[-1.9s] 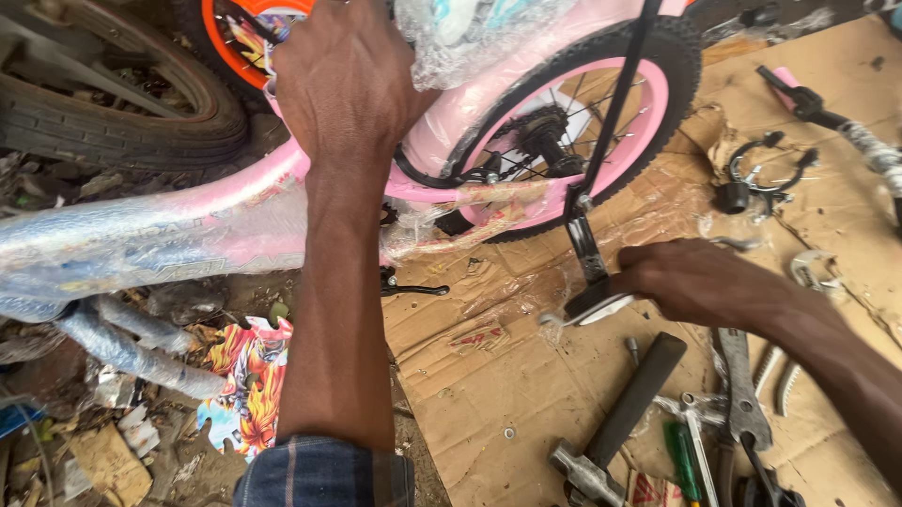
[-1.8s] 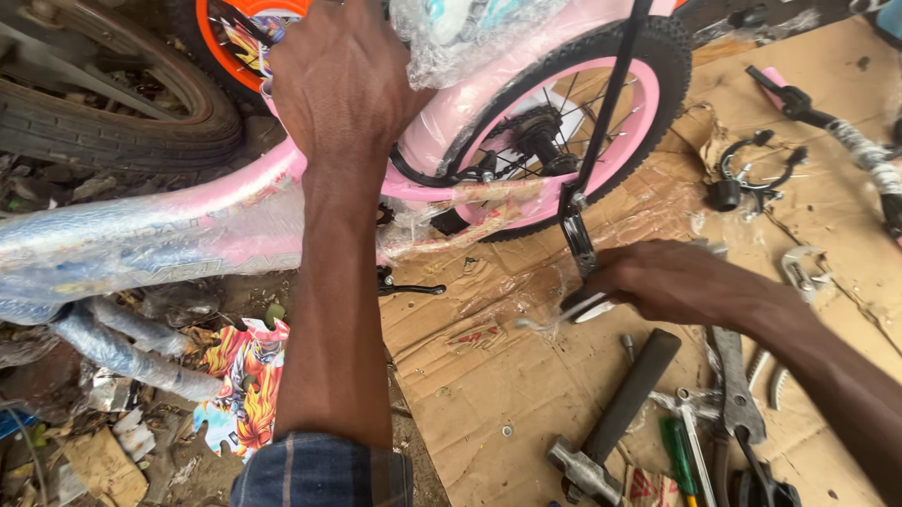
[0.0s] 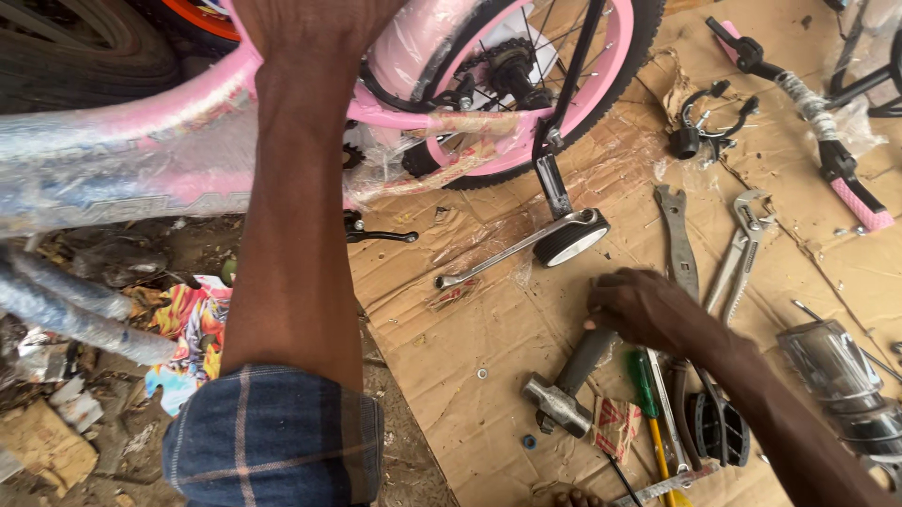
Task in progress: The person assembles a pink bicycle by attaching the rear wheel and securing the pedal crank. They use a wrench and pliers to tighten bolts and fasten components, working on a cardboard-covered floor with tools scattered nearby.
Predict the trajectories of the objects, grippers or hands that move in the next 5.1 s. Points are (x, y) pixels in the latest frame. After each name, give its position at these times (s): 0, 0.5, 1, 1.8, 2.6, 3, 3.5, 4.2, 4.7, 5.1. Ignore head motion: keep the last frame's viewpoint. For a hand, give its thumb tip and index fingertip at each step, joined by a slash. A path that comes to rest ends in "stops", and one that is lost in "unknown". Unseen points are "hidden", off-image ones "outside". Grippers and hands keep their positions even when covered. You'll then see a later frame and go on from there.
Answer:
pink and blue child's bicycle: hidden (325, 130) (306, 130) (307, 133) (302, 132) (307, 131) stops
Y-shaped socket wrench: hidden (615, 301) (565, 191) (519, 151) (523, 135) (530, 135) (509, 139) (523, 152) (523, 152) (513, 148)
right hand: (590, 311)/(598, 311) (608, 296)/(611, 287) (657, 107)/(529, 177) (493, 136)/(492, 111) (506, 123)/(496, 89) (499, 113)/(499, 117) (494, 126)/(497, 116) (498, 116)/(501, 118) (504, 112)/(507, 117) (493, 129)/(498, 125)

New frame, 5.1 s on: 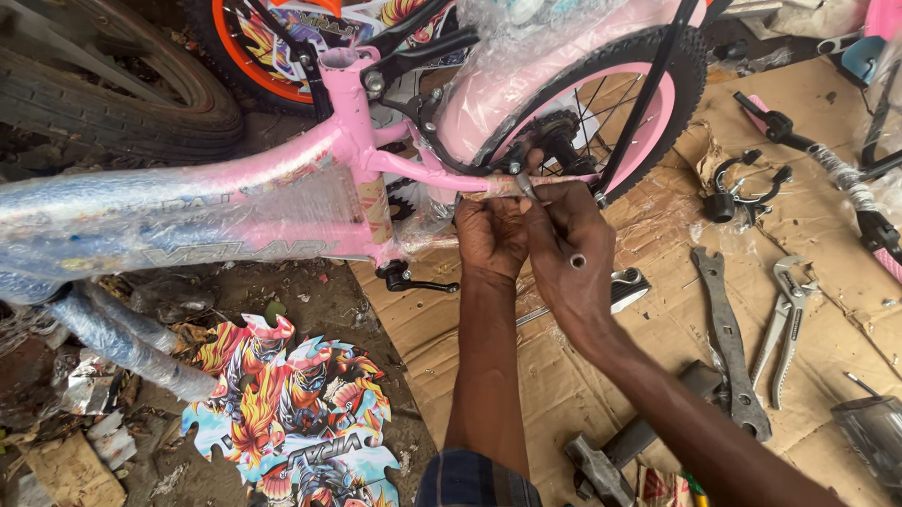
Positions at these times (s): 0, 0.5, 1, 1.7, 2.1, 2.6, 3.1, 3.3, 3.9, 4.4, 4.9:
Y-shaped socket wrench: (550, 225) (548, 226) (537, 221) (547, 217) (546, 209) (544, 229) (547, 221) (546, 220) (530, 214) (549, 210) (550, 216)
left hand: (488, 177)/(507, 150) (480, 183)/(495, 185) (488, 181)/(504, 161) (498, 182)/(509, 162) (494, 182)/(503, 176) (490, 181)/(504, 172) (480, 174)/(506, 142) (485, 174)/(509, 143) (496, 172)/(517, 145) stops
right hand: (530, 205)/(534, 201) (523, 204)/(525, 198) (529, 207)/(529, 199) (523, 192)/(527, 195) (531, 202)/(534, 193) (528, 201)/(531, 191) (522, 204)/(538, 137) (527, 201)/(536, 139) (517, 181)/(515, 192) (522, 177)/(515, 208) (543, 205)/(543, 207)

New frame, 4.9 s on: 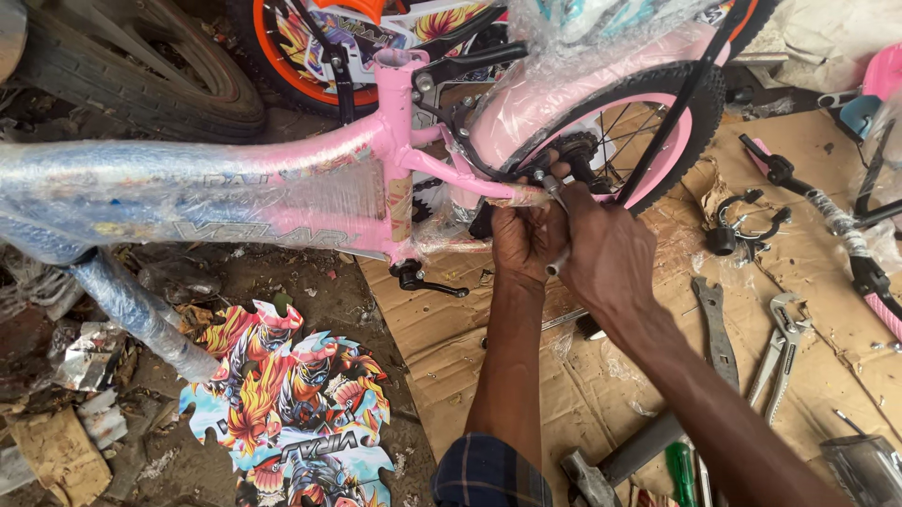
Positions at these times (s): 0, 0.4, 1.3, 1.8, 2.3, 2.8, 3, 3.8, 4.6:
pink and blue child's bicycle: (385, 197) (390, 198) (382, 195) (387, 206) (383, 201) (386, 201) (392, 197) (397, 182) (427, 189)
Y-shaped socket wrench: (575, 225) (573, 234) (566, 225) (568, 222) (567, 214) (565, 210) (571, 240) (533, 388) (477, 397)
left hand: (520, 178)/(547, 156) (525, 180)/(548, 155) (530, 174)/(545, 154) (525, 179)/(552, 157) (518, 181)/(532, 167) (521, 177)/(549, 157) (518, 175)/(549, 151) (280, 196)/(266, 215) (320, 202)/(290, 220)
right hand: (569, 215)/(567, 216) (556, 211)/(573, 190) (547, 185)/(554, 208) (546, 187)/(553, 201) (541, 189)/(554, 219) (546, 195)/(550, 213) (558, 231)/(563, 237) (568, 414)/(555, 402) (558, 447)/(542, 429)

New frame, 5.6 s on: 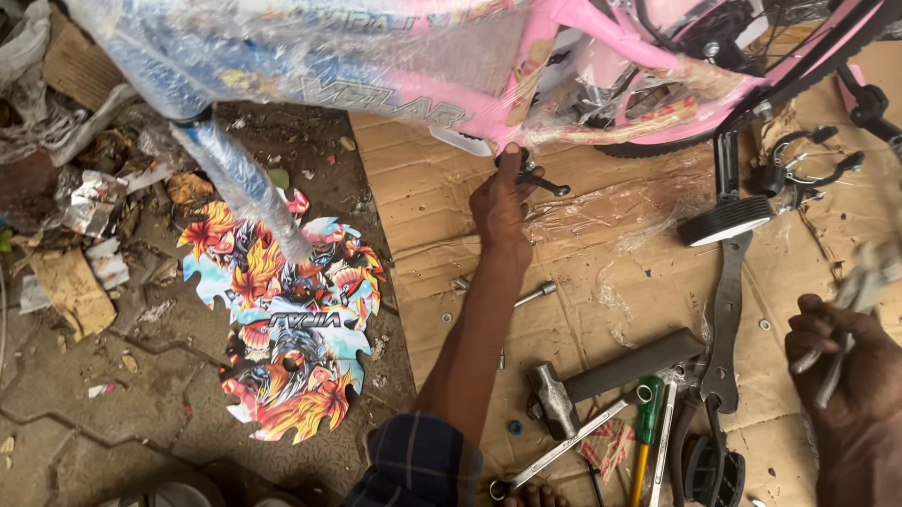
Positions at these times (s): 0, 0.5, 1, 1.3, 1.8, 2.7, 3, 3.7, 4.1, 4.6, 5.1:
silver groove-joint pliers: (848, 313) (559, 219) (572, 208) (593, 176) (585, 171) (535, 166) (544, 166) (557, 164) (550, 158) (556, 161) (550, 158)
black crank arm: (543, 182) (497, 184) (497, 184) (512, 186) (500, 181) (492, 190) stops
left hand: (512, 149)/(524, 161) (550, 207)/(569, 208) (567, 220)/(581, 232) (543, 175)/(545, 183) (494, 201)/(497, 199) (570, 141)/(594, 158) (581, 137)/(600, 142) (593, 138)/(583, 135) (588, 141)/(613, 152) (586, 145)/(595, 144) (575, 154)/(588, 154)
right hand: (826, 311)/(818, 293) (612, 230)/(600, 212) (578, 270)/(590, 276) (617, 217)/(632, 209) (634, 200)/(605, 164) (600, 178)/(605, 164) (612, 188)/(622, 182) (625, 187)/(619, 180) (620, 188)/(629, 171) (634, 193)/(624, 177) (616, 200)/(610, 183)

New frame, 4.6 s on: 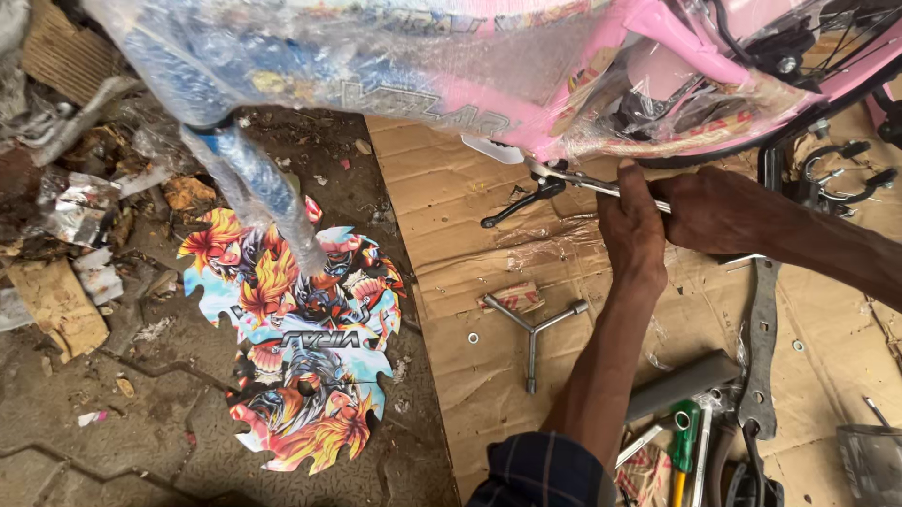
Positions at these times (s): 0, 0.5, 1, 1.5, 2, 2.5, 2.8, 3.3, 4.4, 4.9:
silver groove-joint pliers: (595, 184) (589, 179) (601, 189) outside (901, 305) (765, 371) stops
black pedal with orange reflectors: (751, 490) (751, 490) (751, 490) (751, 490) (751, 490) (751, 490) (762, 503) outside (548, 214) (560, 210)
black crank arm: (519, 206) (519, 206) (519, 206) (522, 188) (510, 190) (536, 167) (536, 167) (534, 169) hidden hidden
left hand: (626, 167)/(632, 165) (613, 177)/(625, 176) (604, 169)/(594, 181) (502, 198)/(501, 214) (527, 169)/(516, 170) (566, 175)/(553, 161) (568, 167)/(559, 164) (526, 161)/(545, 161) (518, 173)/(536, 189) (534, 172)/(530, 179)
right hand: (673, 218)/(660, 199) (654, 224)/(645, 205) (663, 226)/(640, 203) (826, 298)/(814, 224) (843, 389)/(799, 343) (754, 487)/(787, 424) (742, 501)/(791, 434) outside/(777, 458) (579, 211)/(584, 191) (580, 200)/(584, 184)

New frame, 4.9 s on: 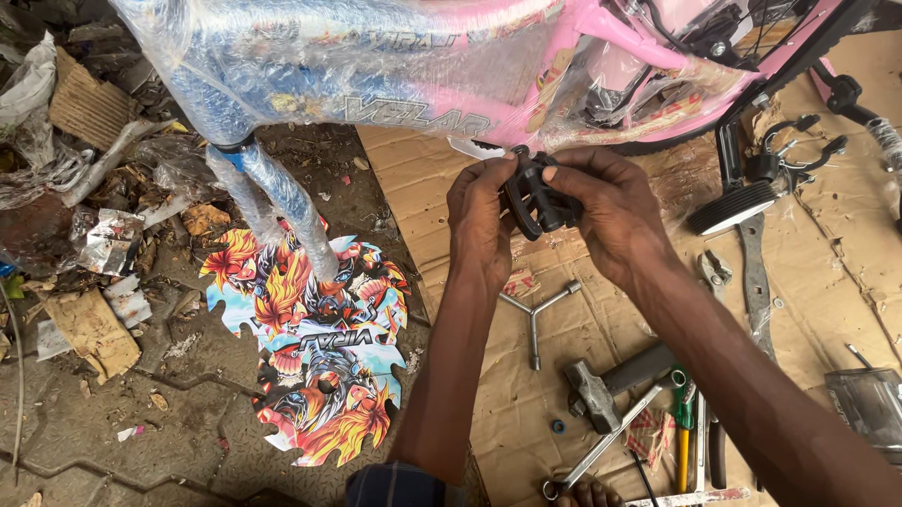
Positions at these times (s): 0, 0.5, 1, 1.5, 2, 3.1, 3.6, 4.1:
left hand: (507, 157)/(504, 164) (511, 175)/(486, 177) (498, 157)/(516, 177) (514, 159)/(523, 160) (486, 172)/(513, 172) (512, 155)/(525, 156) stops
right hand: (550, 178)/(553, 164) (538, 214)/(559, 202) (540, 238)/(530, 203) (546, 238)/(590, 197) (535, 236)/(526, 199) (547, 216)/(569, 177) (547, 211)/(560, 185) (534, 218)/(557, 185)

